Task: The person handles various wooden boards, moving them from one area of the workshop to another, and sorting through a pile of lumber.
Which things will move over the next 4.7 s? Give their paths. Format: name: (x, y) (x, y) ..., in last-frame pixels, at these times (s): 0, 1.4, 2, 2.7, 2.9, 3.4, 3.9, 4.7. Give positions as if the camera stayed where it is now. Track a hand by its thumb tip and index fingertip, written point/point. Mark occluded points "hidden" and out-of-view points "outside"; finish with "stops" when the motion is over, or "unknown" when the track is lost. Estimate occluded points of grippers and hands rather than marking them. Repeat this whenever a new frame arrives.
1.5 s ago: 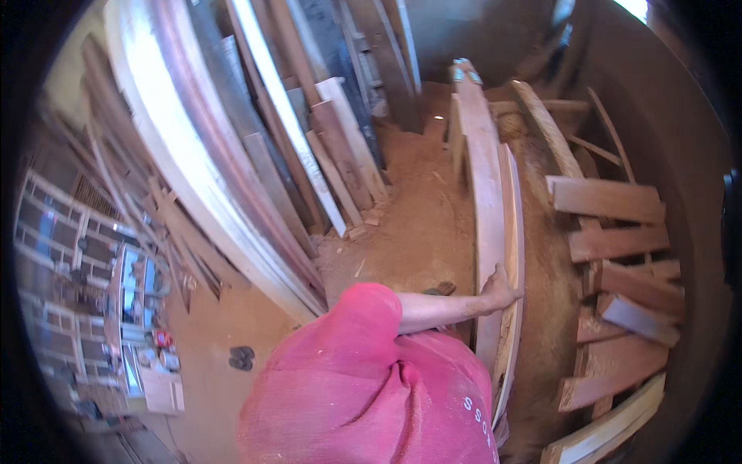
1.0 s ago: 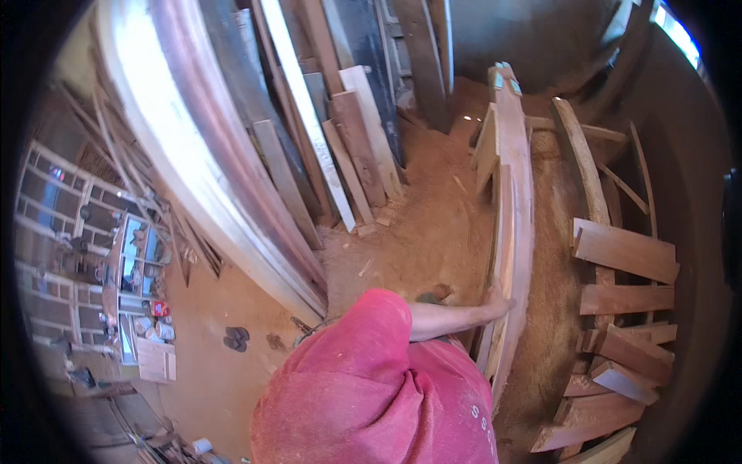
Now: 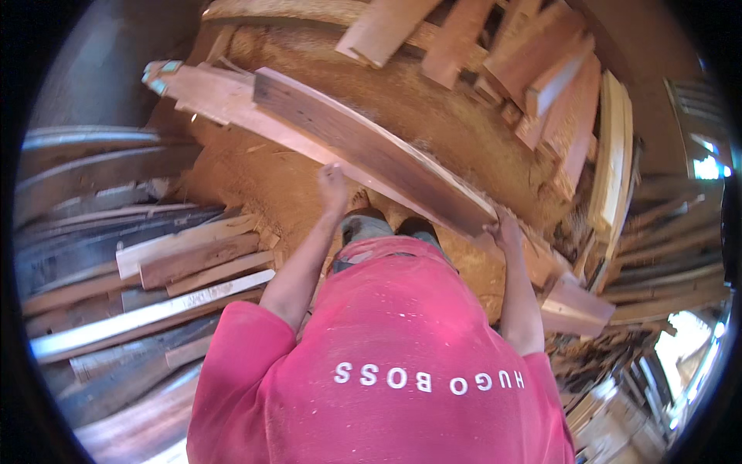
dark brown board with a pale edge: (373, 148) (406, 184) (410, 195) (564, 82) (448, 13) (401, 146) (323, 139) (292, 120)
left hand: (337, 165)/(332, 164) (373, 176)/(382, 161) (387, 209)/(409, 186) (517, 113)/(507, 87) outside (268, 95)/(275, 84) (267, 131)/(259, 129) (275, 119)/(278, 109)
right hand: (483, 229)/(495, 206) (471, 247)/(481, 233) (464, 258)/(474, 241) (497, 230)/(512, 220) (491, 236)/(514, 203) (495, 244)/(504, 223) (449, 221)/(455, 205) (437, 213)/(441, 199)

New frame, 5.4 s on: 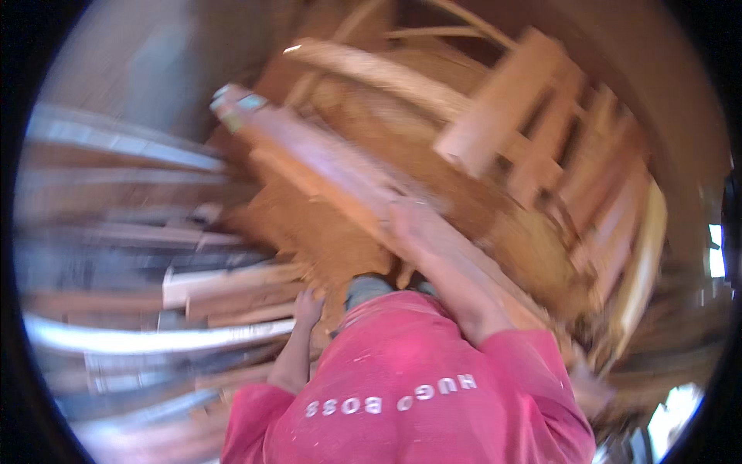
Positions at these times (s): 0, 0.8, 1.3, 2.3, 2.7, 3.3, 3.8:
dark brown board with a pale edge: (330, 174) (312, 168) stops
reddish board with cracked grain: (620, 238) (620, 238) (616, 234) (614, 297) (602, 289) (615, 242) (404, 265)
left hand: (324, 299)/(312, 289) (386, 277)/(368, 286) (453, 284)/(433, 288) (574, 278)/(563, 273) (594, 277)/(587, 270) (612, 279)/(611, 264) (457, 272)/(469, 283)
right hand: (383, 224)/(393, 220) (575, 299)/(571, 296) (588, 288)/(576, 280) (548, 365)/(556, 362) (540, 367)/(550, 363) (544, 371)/(560, 357) (508, 369)/(521, 363)

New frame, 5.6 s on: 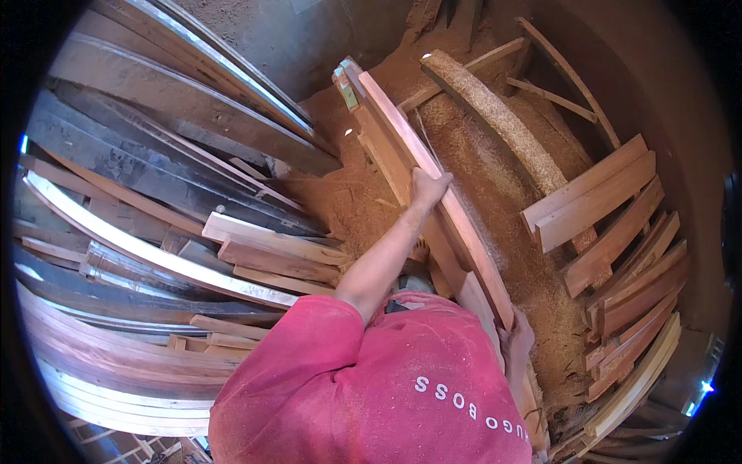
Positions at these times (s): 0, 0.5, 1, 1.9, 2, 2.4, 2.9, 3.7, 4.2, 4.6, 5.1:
reddish board with cracked grain: (443, 195) (407, 151) (420, 164) (404, 173) (408, 173) (406, 171) (406, 171) (414, 175) (413, 174) (418, 178) (423, 176)
left hand: (449, 176)/(427, 173) (404, 124)/(391, 132) (405, 120)/(387, 126) (383, 112)/(382, 119) (383, 112)/(382, 118) (383, 108)/(383, 113) (384, 108)/(382, 115) (418, 164)/(407, 166) (445, 194)/(422, 188) stops
right hand: (497, 322)/(513, 307) (466, 268)/(481, 247) (470, 282)/(485, 261) (465, 277)/(472, 264) (466, 278)/(473, 264) (459, 279)/(468, 264) (466, 278)/(471, 265) (495, 331)/(505, 326) (499, 327)/(506, 319) (457, 270)/(466, 260) (459, 270)/(466, 262)

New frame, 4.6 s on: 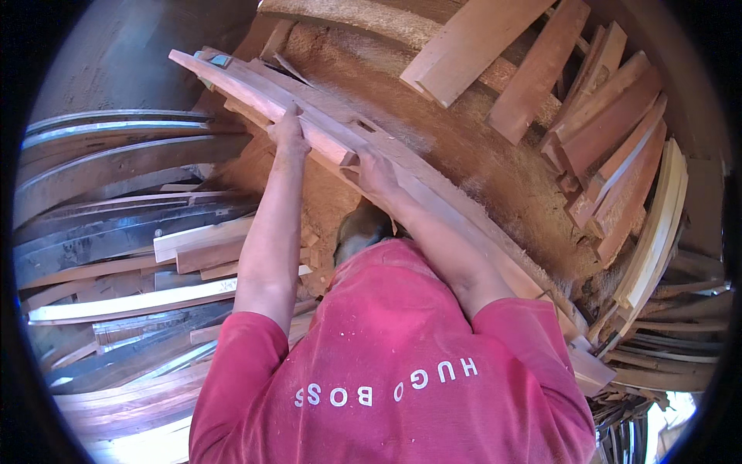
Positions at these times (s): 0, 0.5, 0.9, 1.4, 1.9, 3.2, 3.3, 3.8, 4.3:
reddish board with cracked grain: (262, 107) (266, 102) (267, 99) (272, 100) (257, 87) (224, 60) (222, 60) (217, 71) (262, 44)
left hand: (301, 106)/(284, 110) (302, 104)/(281, 111) (302, 100)/(280, 116) (307, 98)/(278, 122) (295, 139)/(299, 139) (194, 42)/(195, 37) (190, 43)/(195, 39) (179, 64)/(193, 54) (233, 150)/(239, 144)
right hand: (349, 169)/(356, 155) (350, 168)/(355, 157) (379, 176)/(382, 159) (375, 109)/(378, 102) (232, 71)/(243, 56) (230, 76)/(241, 53) (229, 76)/(242, 52) (224, 75)/(239, 55) (225, 44)/(232, 28)

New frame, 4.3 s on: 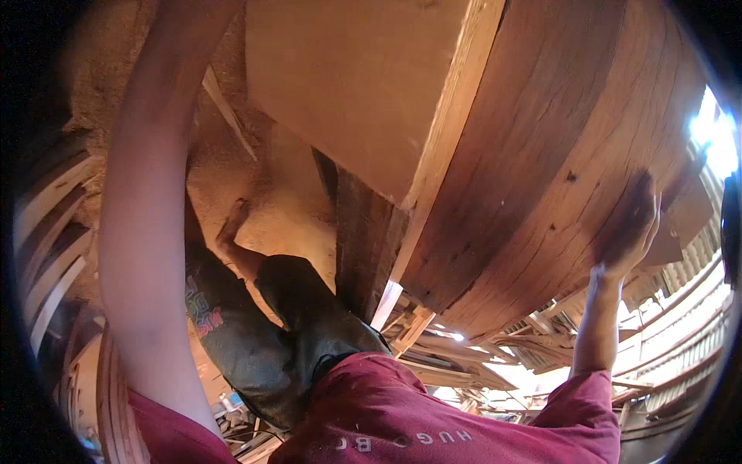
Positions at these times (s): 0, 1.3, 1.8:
reddish board with cracked grain: (597, 180) (576, 218) (545, 228)
left hand: outside (222, 189)/(229, 170) (222, 186)/(235, 176)
right hand: (648, 203)/(648, 173) (659, 166)/(661, 142) (652, 162)/(649, 139)

